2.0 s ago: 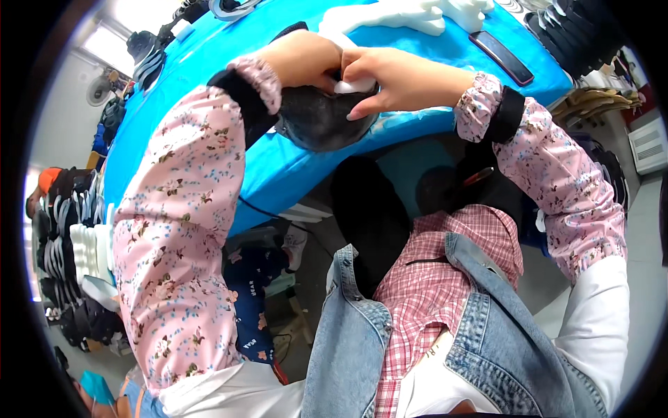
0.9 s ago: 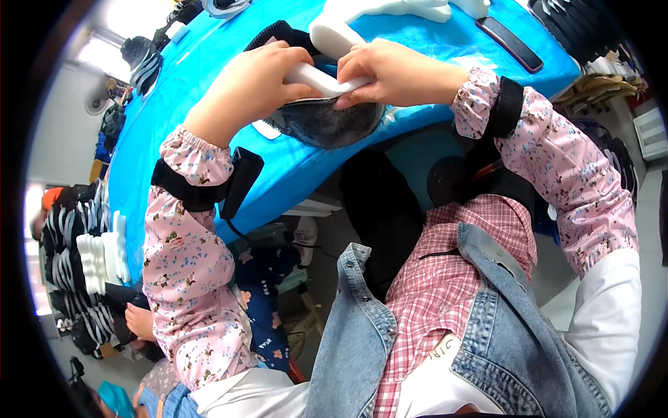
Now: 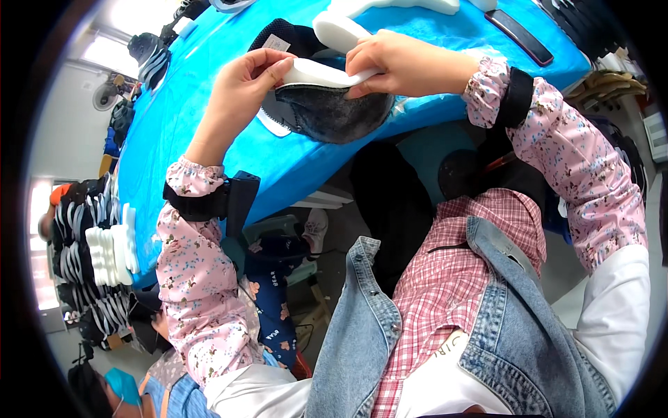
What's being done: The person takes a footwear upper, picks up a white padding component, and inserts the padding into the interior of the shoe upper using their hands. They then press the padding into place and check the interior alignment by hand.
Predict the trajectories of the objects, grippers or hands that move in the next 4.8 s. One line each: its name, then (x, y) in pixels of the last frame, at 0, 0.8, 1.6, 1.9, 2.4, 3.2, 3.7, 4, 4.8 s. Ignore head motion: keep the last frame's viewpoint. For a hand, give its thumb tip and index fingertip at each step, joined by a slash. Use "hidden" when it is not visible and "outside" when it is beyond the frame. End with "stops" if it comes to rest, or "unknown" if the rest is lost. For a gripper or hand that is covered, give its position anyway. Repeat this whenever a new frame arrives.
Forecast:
dark grey shoe upper with black mesh lining: (329, 108) (332, 115) (336, 108) (335, 111) (339, 120) (337, 102) (331, 117) (280, 85) (423, 138)
white foam padding: (336, 76) (334, 76) (338, 71) (338, 77) (347, 44) (324, 43) (300, 61) (379, 53) hidden
left hand: (291, 66)/(295, 60) (304, 81)/(302, 55) (306, 91)/(290, 83) (305, 89)/(285, 76) (319, 108)/(321, 93) (344, 114)/(328, 84) (311, 128)/(279, 100) (290, 149)/(265, 128) (524, 220)/(555, 191)
right hand: (353, 93)/(360, 81) (331, 106)/(340, 73) (316, 56)/(329, 64) (324, 73)/(319, 71) (356, 114)/(372, 102) (360, 92)/(345, 76) (304, 122)/(298, 76) (347, 120)/(343, 87) (449, 189)/(442, 180)

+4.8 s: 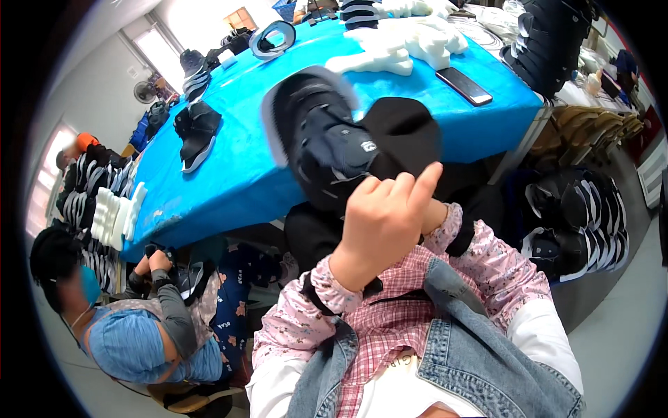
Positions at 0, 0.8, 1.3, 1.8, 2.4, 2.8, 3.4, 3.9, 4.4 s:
dark grey shoe upper with black mesh lining: (339, 141) (305, 164) (304, 160) (303, 151) (311, 164) (327, 172) (265, 173) (285, 207) (279, 224)
white foam padding: hidden (344, 158) hidden hidden hidden hidden (255, 228) (253, 286) (249, 299)
left hand: (413, 195)/(432, 164) (257, 200)/(273, 172) (331, 209)/(318, 186) (274, 190)/(260, 169) (252, 205)/(260, 185) (279, 221)/(271, 199) (233, 241)/(233, 220) (177, 241)/(191, 215) (198, 241)/(216, 217)
right hand: (374, 194)/(369, 186) (385, 173)/(363, 150) (390, 80)/(390, 86) (360, 135)/(352, 120) (372, 149)/(358, 133) (380, 120)/(382, 115) (387, 170)/(384, 151) (430, 275)/(390, 268) (376, 147)/(370, 142)

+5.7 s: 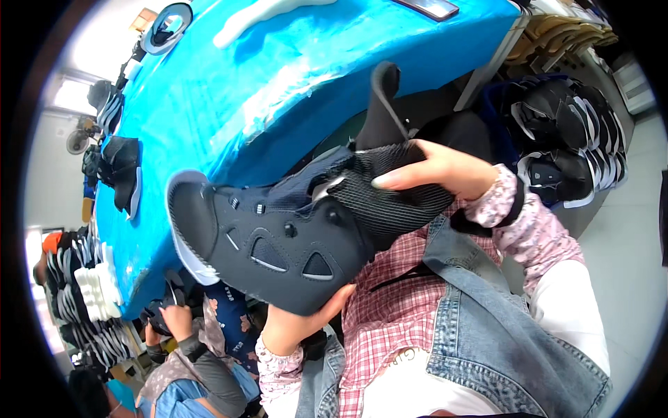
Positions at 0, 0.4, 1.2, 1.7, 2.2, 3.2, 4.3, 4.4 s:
dark grey shoe upper with black mesh lining: (303, 225) (317, 214) (367, 168) (360, 175) (364, 174) (355, 183) (370, 173) (372, 174)
left hand: (341, 299)/(329, 273) (215, 304)/(251, 239) (368, 191)/(390, 172) (378, 207)/(395, 190) (387, 203)/(398, 194) (388, 216)/(398, 201) (374, 182)/(391, 177) (374, 181)/(391, 177)
right hand: (385, 171)/(367, 166) (357, 169)/(347, 169) (407, 113)/(403, 116) (390, 116)/(389, 121) (404, 105)/(399, 110) (400, 110)/(403, 120) (393, 126)/(403, 126) (394, 127)/(403, 126)

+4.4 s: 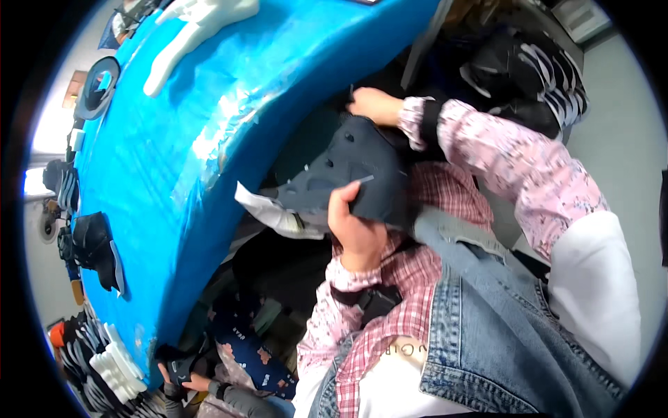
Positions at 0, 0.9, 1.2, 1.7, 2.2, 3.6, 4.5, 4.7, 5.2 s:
dark grey shoe upper with black mesh lining: (342, 176) (347, 160) (346, 163) (344, 162) (342, 163) (334, 167) (342, 166) stops
left hand: (348, 186)/(365, 176) (323, 178)/(331, 158) (307, 184)/(315, 166) (306, 183)/(312, 168) (306, 187)/(309, 169) (370, 212)/(361, 185) (345, 171)/(360, 159) (344, 170)/(358, 157) (362, 169)/(369, 154)
right hand: (351, 119)/(359, 116) (396, 113)/(405, 119) (420, 104)/(411, 105) (403, 92)/(399, 102) (409, 91)/(413, 86) (418, 107)/(409, 111) (345, 108)/(335, 101) (349, 111)/(339, 102) (345, 99)/(349, 105)

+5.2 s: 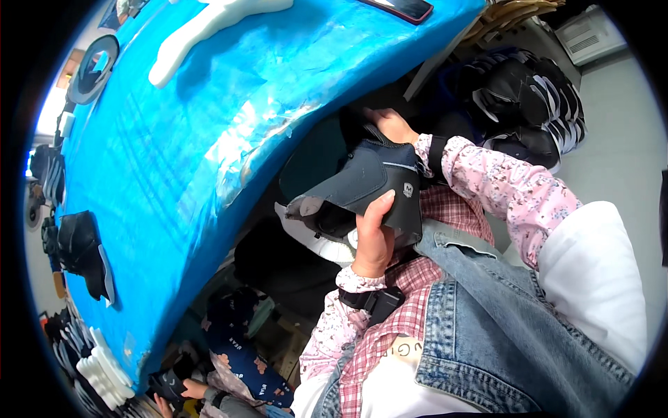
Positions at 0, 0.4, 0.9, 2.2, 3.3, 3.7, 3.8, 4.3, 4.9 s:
dark grey shoe upper with black mesh lining: (360, 185) (359, 175) (359, 183) (357, 185) (363, 183) (377, 204) (375, 212) (386, 201) (236, 292)
left hand: (387, 194)/(392, 178) (392, 197)/(393, 180) (381, 197)/(393, 184) (377, 190)/(389, 180) (426, 215)/(415, 194) (352, 222)/(376, 203) (339, 232)/(370, 211) (361, 218)/(376, 194) (199, 396)/(190, 350)
right hand: (363, 116)/(363, 122) (370, 106)/(367, 113) (366, 124)/(368, 127) (364, 123)/(376, 125) (378, 118)/(382, 123) (448, 135)/(413, 124) (428, 149)/(398, 126) (433, 159)/(415, 149) (351, 174)/(358, 165)

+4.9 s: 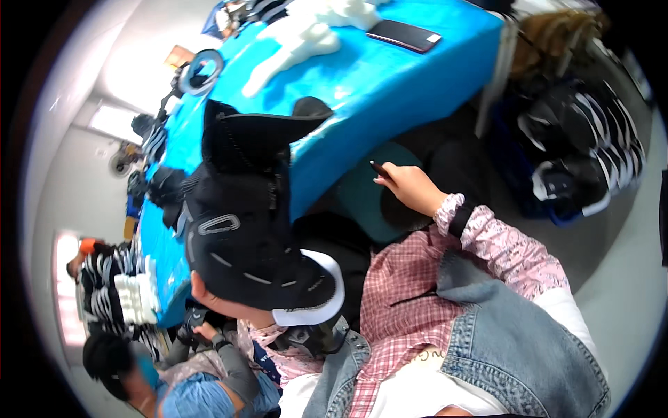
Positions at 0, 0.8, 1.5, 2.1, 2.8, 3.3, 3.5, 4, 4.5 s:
dark grey shoe upper with black mesh lining: (250, 219) (263, 227) (248, 215) (275, 267) (347, 201) (363, 213) (361, 212) (362, 216) (372, 218)
left hand: (193, 273)/(205, 235) (231, 277)/(242, 241) (218, 275)/(223, 244) (213, 330)/(235, 291) (319, 189)/(344, 181) (339, 220)/(357, 207) (342, 218)/(363, 209) (330, 219)/(353, 207) (333, 214)/(356, 199)
right hand: (379, 179)/(387, 173) (288, 155)/(287, 108) (321, 146)/(327, 140) (312, 227)/(308, 219) (373, 148)/(389, 134) (361, 160)/(376, 159) (367, 155)/(364, 147) (362, 161)/(368, 156) (370, 158)/(376, 152)

